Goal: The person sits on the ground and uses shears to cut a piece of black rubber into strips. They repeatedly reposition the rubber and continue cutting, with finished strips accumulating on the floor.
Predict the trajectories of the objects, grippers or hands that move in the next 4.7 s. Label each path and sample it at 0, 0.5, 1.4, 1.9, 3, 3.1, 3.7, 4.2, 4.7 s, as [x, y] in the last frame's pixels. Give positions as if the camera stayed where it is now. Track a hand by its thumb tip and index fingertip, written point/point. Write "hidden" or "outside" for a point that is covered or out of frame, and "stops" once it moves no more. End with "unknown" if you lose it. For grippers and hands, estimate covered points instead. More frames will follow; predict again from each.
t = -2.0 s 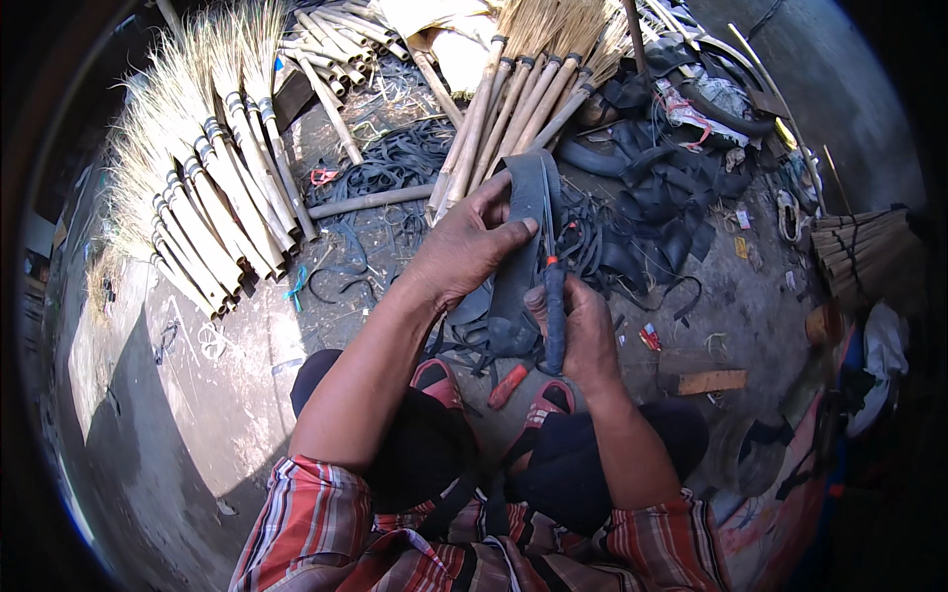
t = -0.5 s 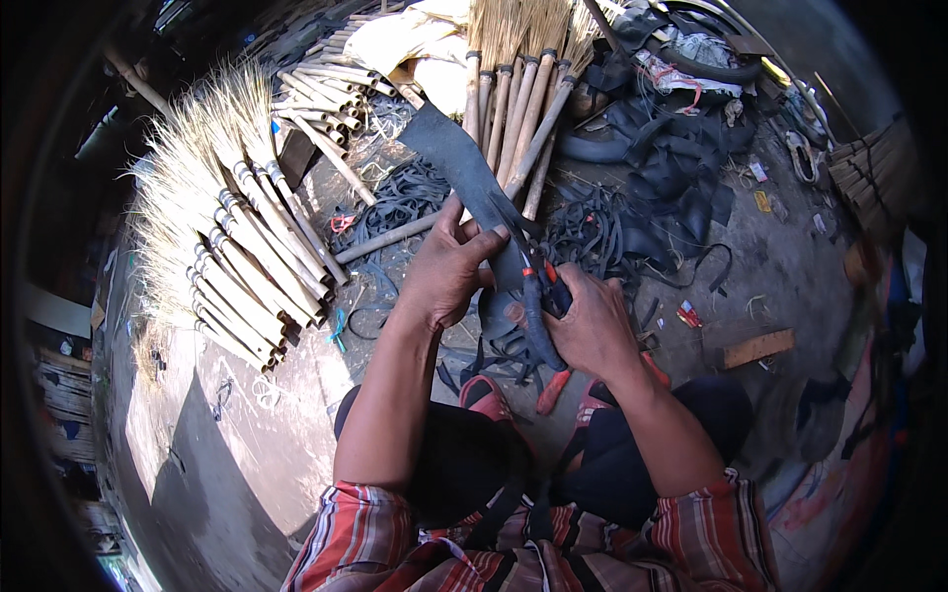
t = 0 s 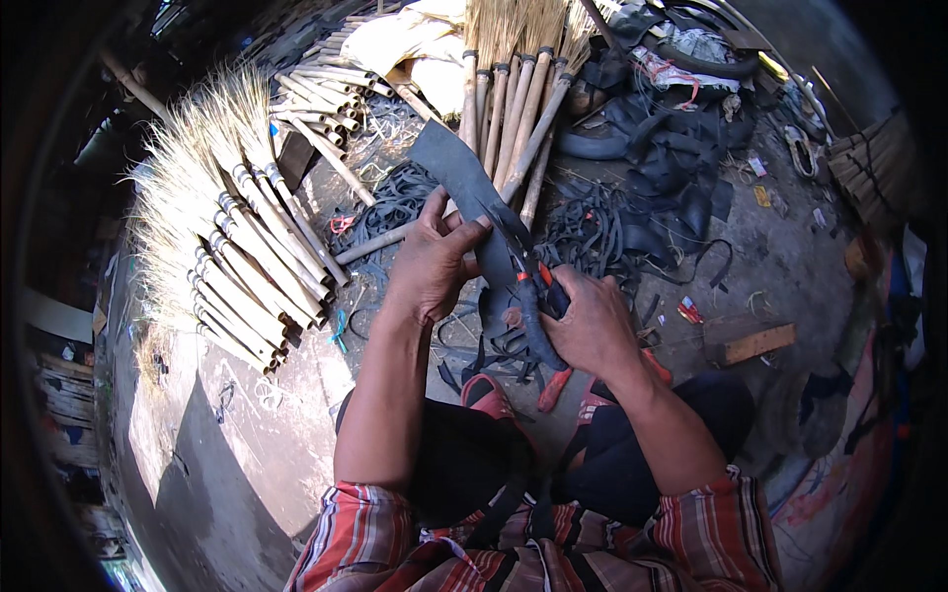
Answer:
shears with blue-wrapped orange handles: [530, 277] [533, 279] [540, 270] [544, 268] [722, 201] [731, 202] [584, 235] [544, 285] [550, 276]
long black rubber piece: [474, 200] [481, 212] [502, 228] [509, 243] [615, 252] [622, 248] [508, 218] [474, 184] [489, 194]
left hand: [486, 217]/[463, 184] [489, 217]/[471, 185] [502, 219]/[489, 186] [509, 225]/[496, 183] [573, 291]/[573, 285] [571, 292]/[570, 291] [510, 223]/[512, 198] [488, 202]/[473, 179] [504, 213]/[497, 186]
right hand: [508, 312]/[557, 295] [511, 316]/[559, 300] [518, 306]/[566, 302] [521, 304]/[564, 296] [656, 215]/[668, 214] [674, 210]/[684, 211] [560, 271]/[565, 277] [539, 330]/[535, 319] [542, 324]/[542, 319]

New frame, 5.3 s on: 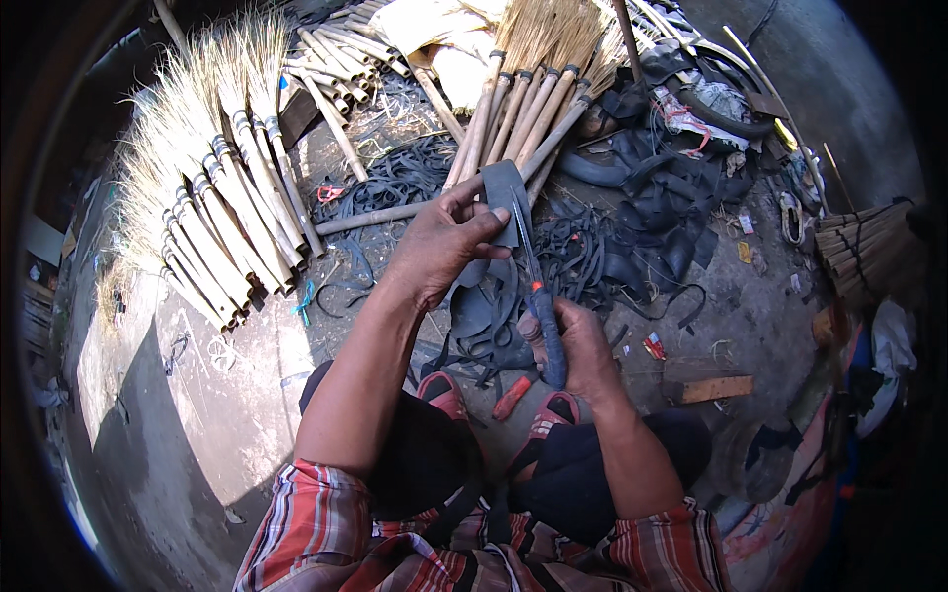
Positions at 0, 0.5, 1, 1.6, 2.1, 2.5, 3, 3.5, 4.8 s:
long black rubber piece: [505, 204] [519, 227] [524, 225] [514, 236] [518, 228] [515, 221] [507, 211] [495, 190] [506, 217]
left hand: [510, 214]/[503, 183] [520, 226]/[519, 196] [530, 235]/[525, 193] [517, 217]/[512, 185] [520, 228]/[518, 192] [516, 231]/[521, 196] [509, 226]/[502, 190] [498, 215]/[498, 191] [505, 230]/[493, 195]
right hand: [515, 324]/[522, 324] [520, 320]/[529, 318] [521, 314]/[528, 312] [513, 318]/[526, 323] [516, 311]/[526, 317] [512, 309]/[523, 312] [506, 315]/[524, 309] [496, 320]/[534, 311] [500, 313]/[545, 307]

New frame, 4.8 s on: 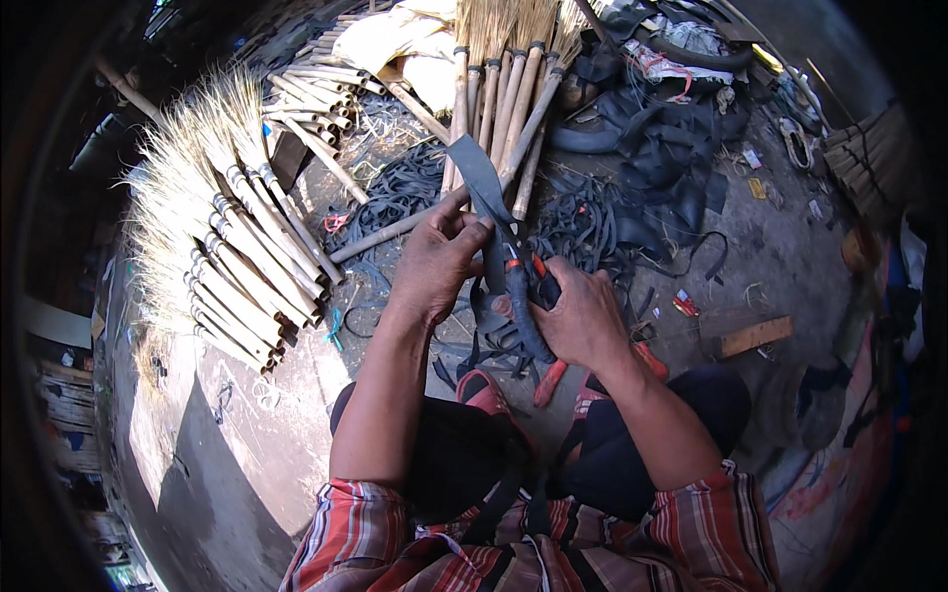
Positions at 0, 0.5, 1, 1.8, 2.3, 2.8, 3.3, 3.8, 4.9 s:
shears with blue-wrapped orange handles: [523, 265] [522, 266] [521, 267] [545, 257] [576, 237] [768, 201] [573, 226] [534, 276] [544, 264]
long black rubber piece: [489, 207] [489, 216] [491, 225] [511, 238] [539, 224] [633, 240] [502, 222] [465, 177] [508, 201]
left hand: [488, 220]/[473, 189] [488, 219]/[483, 191] [484, 212]/[475, 187] [513, 218]/[511, 189] [527, 202]/[516, 178] [552, 263]/[551, 275] [494, 208]/[498, 197] [471, 191]/[451, 175] [513, 225]/[498, 188]
right hand: [500, 302]/[549, 287] [497, 305]/[544, 280] [497, 304]/[548, 289] [527, 290]/[562, 288] [546, 266]/[561, 244] [712, 195]/[719, 193] [548, 260]/[549, 269] [521, 314]/[523, 309] [520, 296]/[533, 297]

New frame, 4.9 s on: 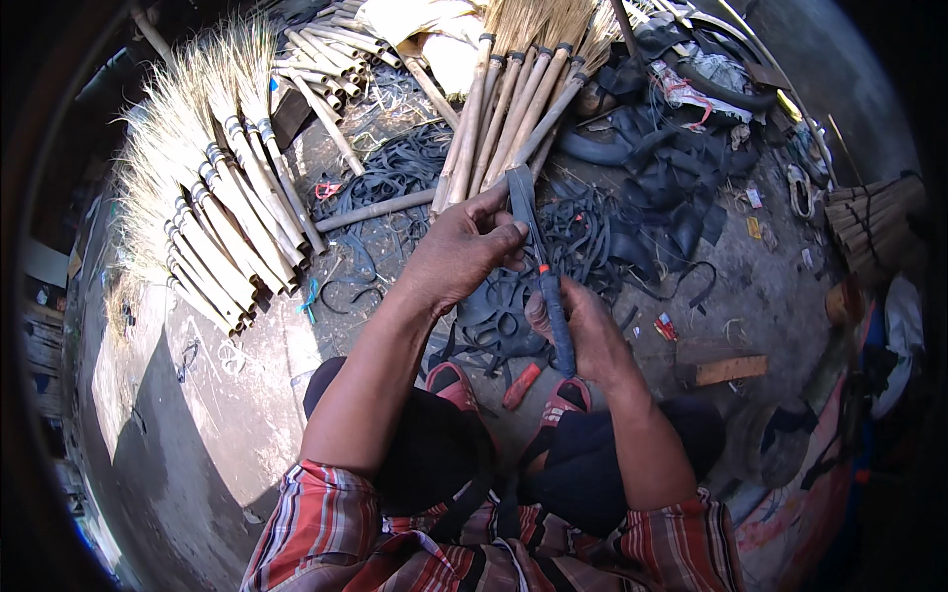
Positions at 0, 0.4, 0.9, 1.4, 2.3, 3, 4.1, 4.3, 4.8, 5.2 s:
shears with blue-wrapped orange handles: [545, 271] [537, 274] [534, 279] [529, 280] [529, 273] [523, 279] [527, 277] [518, 282] [519, 282] [526, 276]
long black rubber piece: [520, 200] [507, 197] [502, 209] [500, 212] [507, 215] [498, 208] [494, 193] [487, 204] [486, 193] [500, 203]
left hand: [522, 226]/[510, 184] [514, 209]/[509, 172] [507, 202]/[507, 170] [501, 198]/[501, 168] [510, 215]/[507, 178] [496, 202]/[494, 168] [493, 207]/[507, 190] [482, 198]/[492, 179] [482, 196]/[492, 175] [495, 212]/[508, 190]
right hand: [517, 300]/[527, 302] [514, 310]/[529, 314] [513, 315]/[525, 314] [508, 318]/[524, 316] [508, 310]/[534, 306] [501, 315]/[536, 311] [498, 316]/[544, 308] [492, 318]/[536, 310] [493, 318]/[540, 313] [497, 311]/[545, 306]

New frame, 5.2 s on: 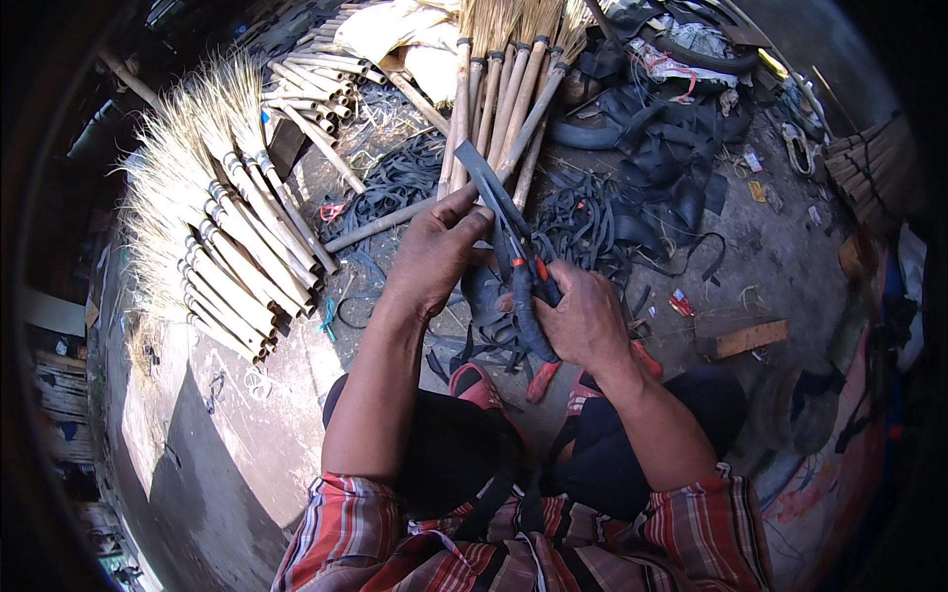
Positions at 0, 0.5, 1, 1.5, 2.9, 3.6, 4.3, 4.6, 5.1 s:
shears with blue-wrapped orange handles: [526, 266] [526, 265] [526, 266] [535, 256] [695, 180] [597, 206] [564, 225] [523, 276] [526, 264]
long black rubber piece: [490, 200] [494, 212] [496, 221] [509, 215] hidden hidden hidden hidden hidden
wide black rubber piece: [483, 289] [483, 289] [483, 289] [483, 289] [561, 271] [518, 195] [484, 201] [426, 166] [450, 190]
left hand: [486, 209]/[497, 185] [493, 211]/[496, 185] [494, 211]/[506, 192] [531, 239]/[540, 229] [539, 264]/[544, 265] [466, 157]/[506, 161] [504, 201]/[507, 192] [456, 178]/[446, 158] [480, 190]/[468, 167]
right hand: [501, 304]/[549, 294] [501, 305]/[551, 297] [503, 303]/[549, 296] [513, 292]/[551, 289] [669, 200]/[664, 222] [564, 263]/[570, 235] [551, 253]/[550, 262] [519, 324]/[512, 306] [521, 306]/[515, 306]

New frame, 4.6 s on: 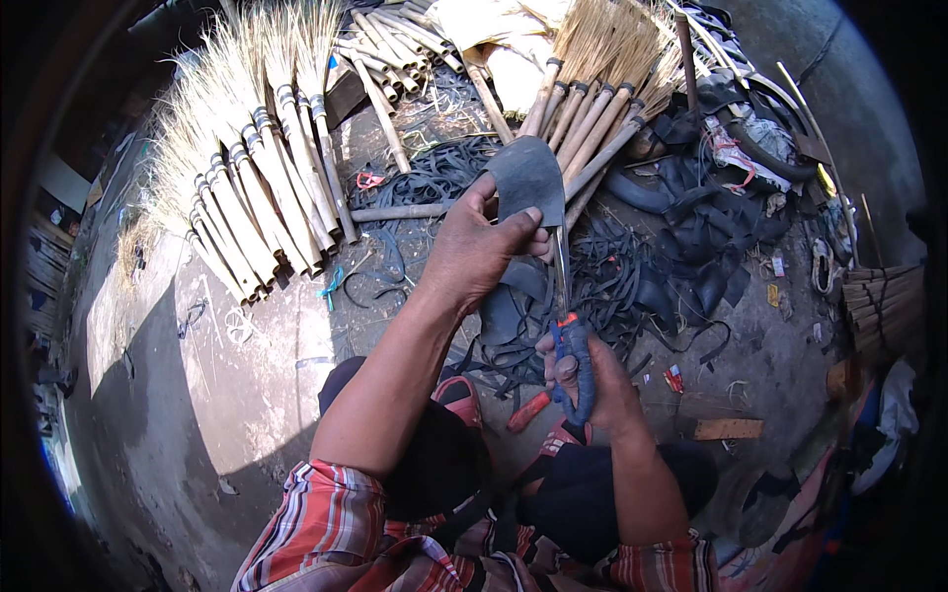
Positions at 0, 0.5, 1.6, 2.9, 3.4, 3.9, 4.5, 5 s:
shears with blue-wrapped orange handles: [566, 321] [575, 312] [582, 303] stops
wide black rubber piece: [527, 189] [542, 222] [556, 233] [560, 247] [560, 246] [562, 244] [552, 244] [559, 242]
left hand: [541, 208]/[532, 182] [561, 228]/[549, 199] [570, 244]/[564, 220] [582, 248]/[575, 221] [580, 246]/[576, 215] [586, 255]/[579, 217] [576, 242]/[571, 209] [578, 251]/[573, 214]
right hand: [549, 366]/[546, 346] [561, 352]/[550, 347] [565, 329]/[554, 331] [558, 333]/[566, 341] stops

